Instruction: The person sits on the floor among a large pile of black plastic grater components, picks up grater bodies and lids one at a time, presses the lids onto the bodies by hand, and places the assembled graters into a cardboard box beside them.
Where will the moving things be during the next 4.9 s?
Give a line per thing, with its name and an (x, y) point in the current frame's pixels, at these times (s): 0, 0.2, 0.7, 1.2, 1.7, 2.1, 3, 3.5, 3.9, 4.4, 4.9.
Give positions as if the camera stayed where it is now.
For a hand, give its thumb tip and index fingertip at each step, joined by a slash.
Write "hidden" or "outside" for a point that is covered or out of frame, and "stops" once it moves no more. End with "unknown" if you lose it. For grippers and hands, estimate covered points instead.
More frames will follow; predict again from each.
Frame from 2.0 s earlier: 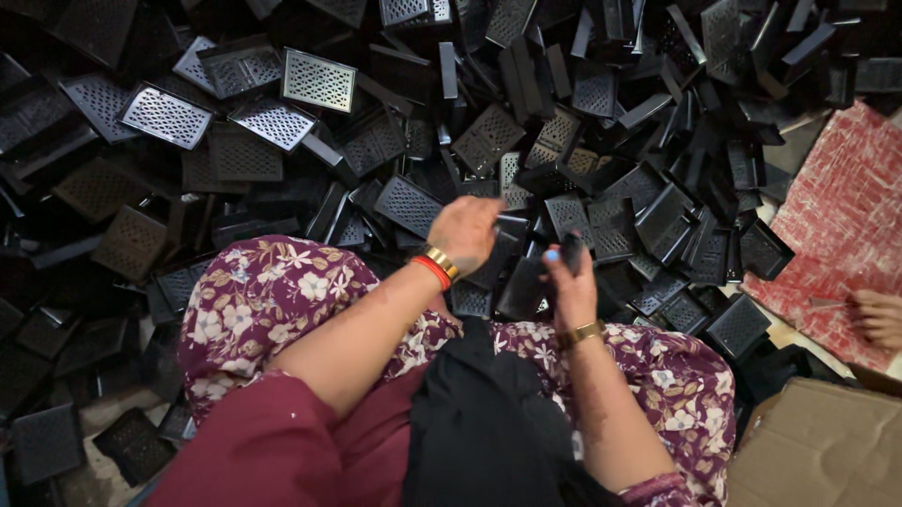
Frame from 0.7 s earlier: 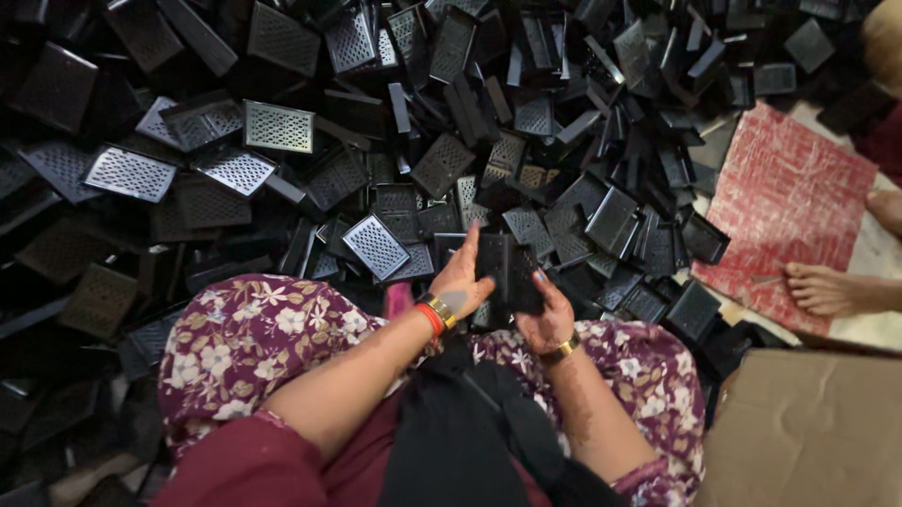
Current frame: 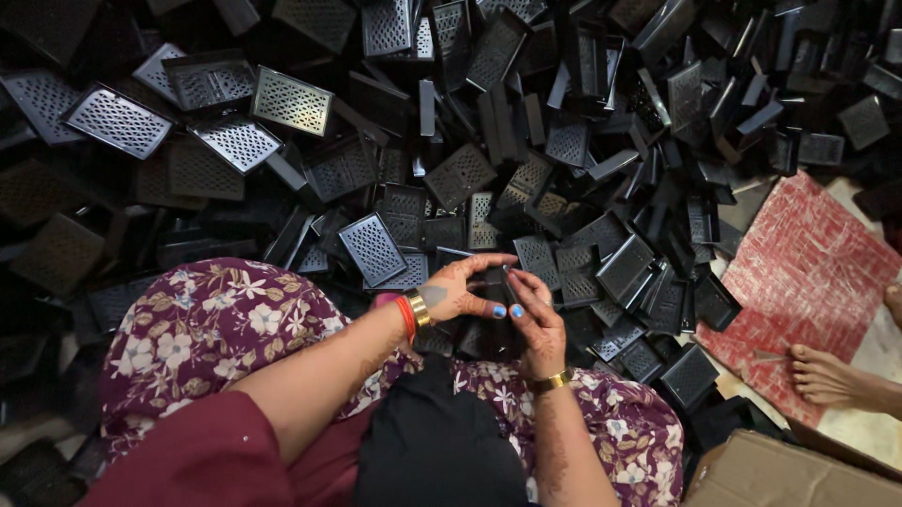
black plastic grater lid: (510, 292) (505, 289) (499, 273) hidden hidden hidden hidden hidden hidden hidden hidden
black grater body: (492, 286) (490, 283) (495, 270) (461, 360) stops
black perforated grater plate: (372, 249) (372, 249) (372, 249) (360, 239) (502, 345) (519, 309) (526, 291) (515, 295) (515, 293) (505, 279) hidden
shiny perforated grater body: (292, 100) (292, 100) (292, 100) (292, 100) (292, 100) (292, 100) (433, 190) (483, 259) (491, 279) (495, 277) (473, 345)
left hand: (499, 314)/(512, 259) (499, 313)/(513, 262) (489, 276)/(478, 251) (419, 254)/(430, 240) (488, 278)/(481, 268) (365, 175)/(373, 139) (398, 150)/(401, 143) (489, 289)/(492, 229) (492, 312)/(513, 243) (485, 280)/(477, 252) (441, 249)/(448, 235)
right hand: (512, 312)/(511, 282) (509, 312)/(510, 282) (513, 297)/(527, 276) (564, 283)/(542, 280) (496, 331)/(506, 288) (550, 298)/(513, 280) (535, 302)/(510, 276) (505, 319)/(507, 281) (506, 321)/(511, 286) (505, 307)/(525, 283) (577, 292)/(540, 284)

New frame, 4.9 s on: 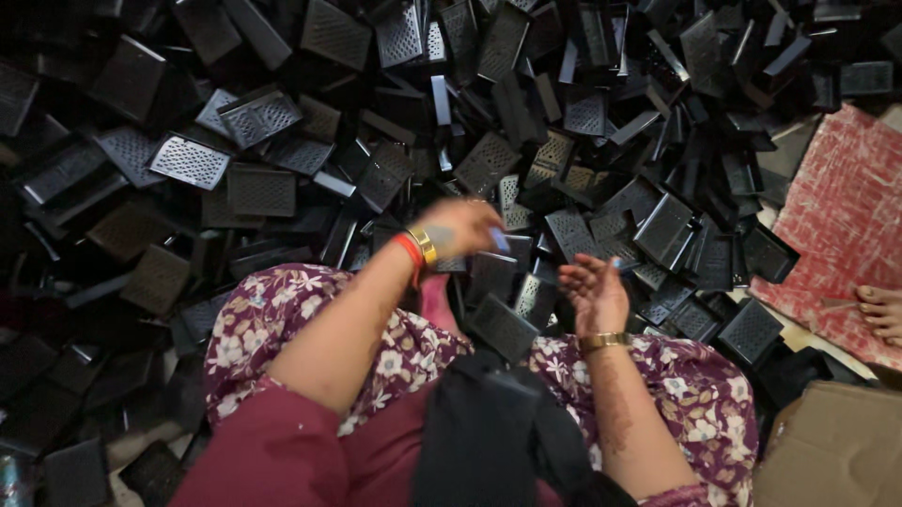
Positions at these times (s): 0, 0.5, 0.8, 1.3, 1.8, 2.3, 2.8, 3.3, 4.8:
shiny perforated grater body: (522, 321) (508, 397) stops
black plastic grater lid: (496, 239) (562, 276) (576, 274) (575, 270) (564, 269) (566, 268) (544, 271) (526, 255) hidden
black grater body: hidden hidden hidden hidden hidden (529, 274) (532, 264) (525, 258) (461, 353)
left hand: (477, 237)/(482, 224) (534, 264)/(538, 253) (443, 186)/(445, 181) (451, 180)/(437, 163) (476, 217)/(486, 211) (533, 297)/(551, 261) (542, 287)/(526, 247) (511, 231)/(509, 221) (440, 155)/(450, 158)
right hand: (617, 262)/(580, 260) (540, 301)/(561, 257) (581, 267)/(568, 259) (587, 264)/(568, 255) (574, 262)/(558, 254) (581, 273)/(563, 259) (561, 278)/(550, 250) (532, 285)/(540, 270) (575, 266)/(574, 262)

